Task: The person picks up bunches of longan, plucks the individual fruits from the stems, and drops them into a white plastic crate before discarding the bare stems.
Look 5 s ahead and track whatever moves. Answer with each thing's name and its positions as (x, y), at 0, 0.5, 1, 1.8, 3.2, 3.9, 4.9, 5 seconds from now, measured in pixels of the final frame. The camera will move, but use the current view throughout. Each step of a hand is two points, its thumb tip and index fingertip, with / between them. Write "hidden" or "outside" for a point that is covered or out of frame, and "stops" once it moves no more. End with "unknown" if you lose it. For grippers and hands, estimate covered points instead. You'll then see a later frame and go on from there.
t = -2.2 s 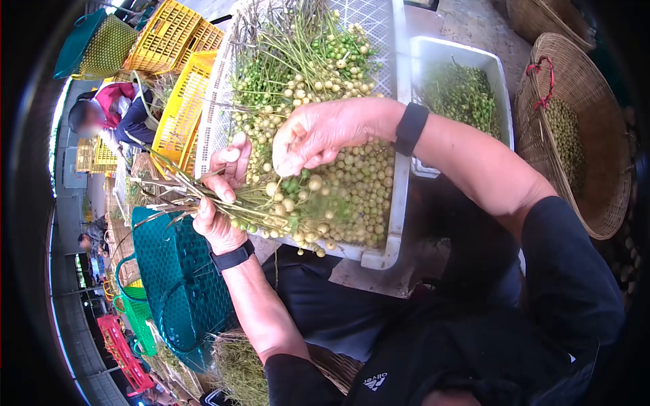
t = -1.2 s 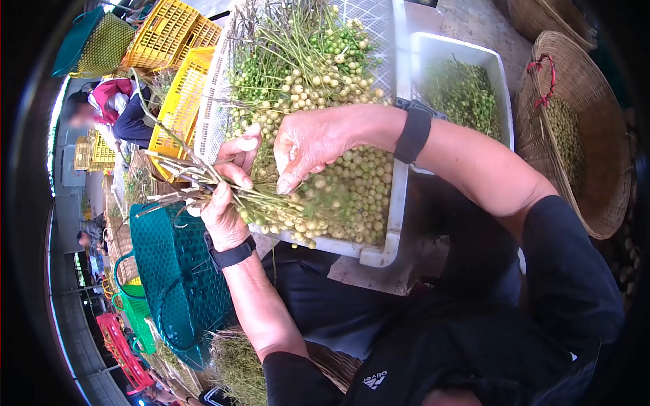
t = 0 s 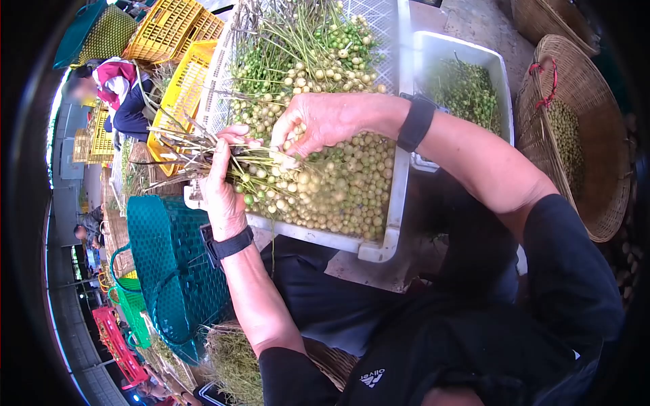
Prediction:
bunch of longan on stems: (252, 165) (255, 164) (256, 160) (244, 154) (230, 163) stops
left hand: (222, 141)/(238, 143) (218, 144)/(236, 143) (223, 139)/(240, 138) (201, 135)/(212, 128) (181, 155)/(193, 150) stops
right hand: (293, 161)/(283, 158) (281, 128)/(287, 135) (282, 126)/(281, 131) (275, 134)/(294, 124) (279, 144)/(289, 154) (281, 134)/(286, 139) (300, 126)/(297, 132) (288, 138)/(285, 141)

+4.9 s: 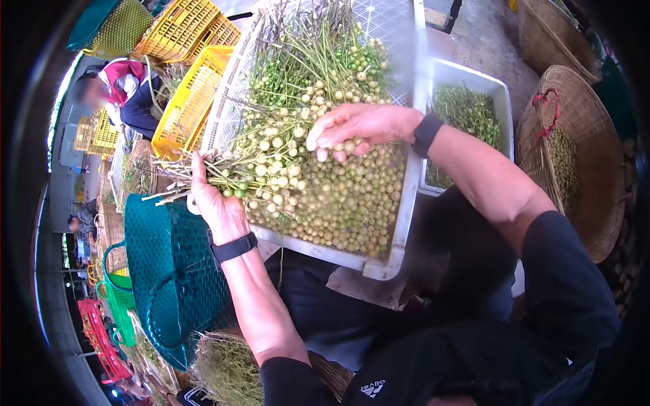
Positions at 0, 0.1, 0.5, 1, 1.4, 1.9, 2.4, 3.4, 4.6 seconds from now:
bunch of longan on stems: (244, 168) (245, 169) (243, 173) (245, 173) (245, 174) (242, 177) (244, 178) (242, 178) (262, 178)
left hand: (192, 155)/(206, 151) (196, 156)/(210, 152) (193, 160)/(204, 157) (196, 158)/(207, 156) (194, 158)/(207, 155) (188, 163)/(198, 157) (191, 161)/(200, 158) (188, 160)/(200, 157) (213, 150)/(226, 146)
right hand: (321, 144)/(317, 150) (307, 155)/(302, 157) (312, 157)/(312, 164) (307, 139)/(307, 152) (312, 147)/(305, 152) (325, 134)/(314, 137) (324, 124)/(313, 128) (327, 92)/(315, 96) (313, 165)/(301, 157)

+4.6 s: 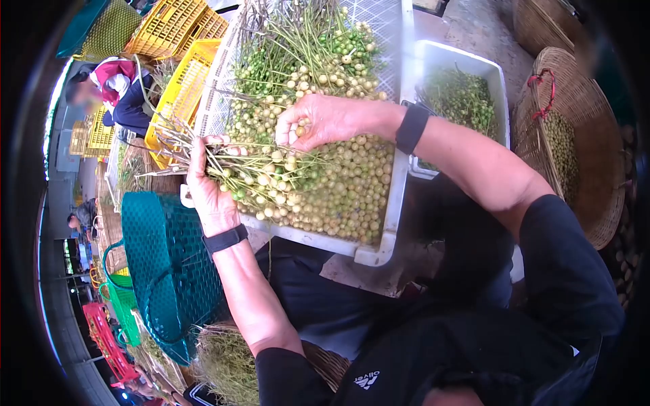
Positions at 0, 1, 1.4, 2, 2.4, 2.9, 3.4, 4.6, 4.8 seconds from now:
bunch of longan on stems: (246, 165) (245, 165) (248, 168) (239, 176) (238, 177) (229, 180) (235, 178) (225, 182) (225, 183)
left hand: (196, 140)/(209, 136) (196, 141)/(213, 136) (199, 140)/(220, 139) (182, 158)/(204, 160) (185, 153)/(205, 156) (171, 164)/(193, 163) (179, 161)/(202, 160) (167, 173)/(182, 169) (165, 169)/(185, 168)
right hand: (298, 150)/(285, 143) (291, 140)/(288, 143) (282, 153)/(273, 152) (292, 150)/(289, 148) (293, 161)/(284, 151) (302, 127)/(295, 137) (289, 165)/(292, 165) (284, 157)/(289, 164) (294, 151)/(292, 156)

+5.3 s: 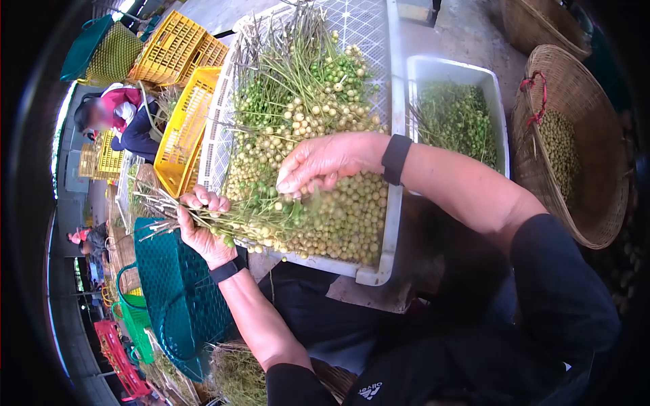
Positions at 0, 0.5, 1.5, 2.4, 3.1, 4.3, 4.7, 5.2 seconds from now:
bunch of longan on stems: (232, 218) (224, 218) (224, 213) (233, 204) (237, 192) (246, 188) (237, 196) (236, 197)
left hand: (176, 208)/(186, 190) (174, 206)/(186, 199) (174, 202)/(186, 200) (186, 189)/(197, 188) (195, 177)/(206, 173) (206, 170)/(220, 165) (191, 182)/(201, 176) (191, 184)/(201, 177)
right hand: (280, 187)/(289, 196) (288, 206)/(280, 189) (287, 148)/(285, 155) (281, 179)/(279, 178) (272, 174)/(277, 170) (278, 175)/(286, 173) (278, 146)/(280, 158) (276, 180)/(285, 186)

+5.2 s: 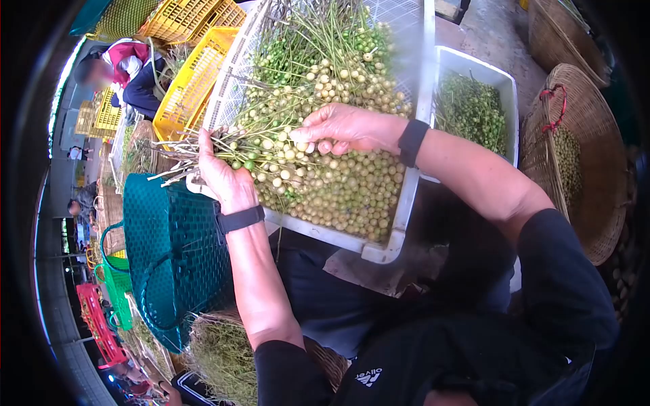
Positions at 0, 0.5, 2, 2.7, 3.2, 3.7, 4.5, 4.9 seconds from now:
right hand: (296, 136)/(303, 144) (298, 122)/(298, 131) (293, 147)/(297, 139) (303, 154)/(300, 146) (301, 153)/(299, 153) (304, 156)/(303, 153) (301, 118)/(298, 122) (307, 124)/(301, 135)

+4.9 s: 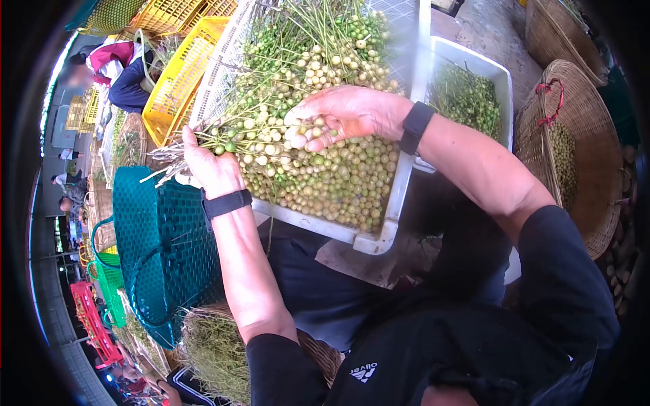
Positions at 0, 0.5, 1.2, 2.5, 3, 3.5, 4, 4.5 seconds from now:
left hand: (184, 129)/(197, 116) (174, 140)/(184, 127) (170, 143)/(181, 130) (175, 143)/(186, 127) (191, 131)/(201, 114) stops
right hand: (298, 110)/(291, 122) (302, 109)/(296, 114) (306, 104)/(300, 119) (307, 99)/(306, 107) (278, 146)/(288, 161) (288, 138)/(291, 141) (289, 121)/(291, 132) (293, 147)/(291, 138)

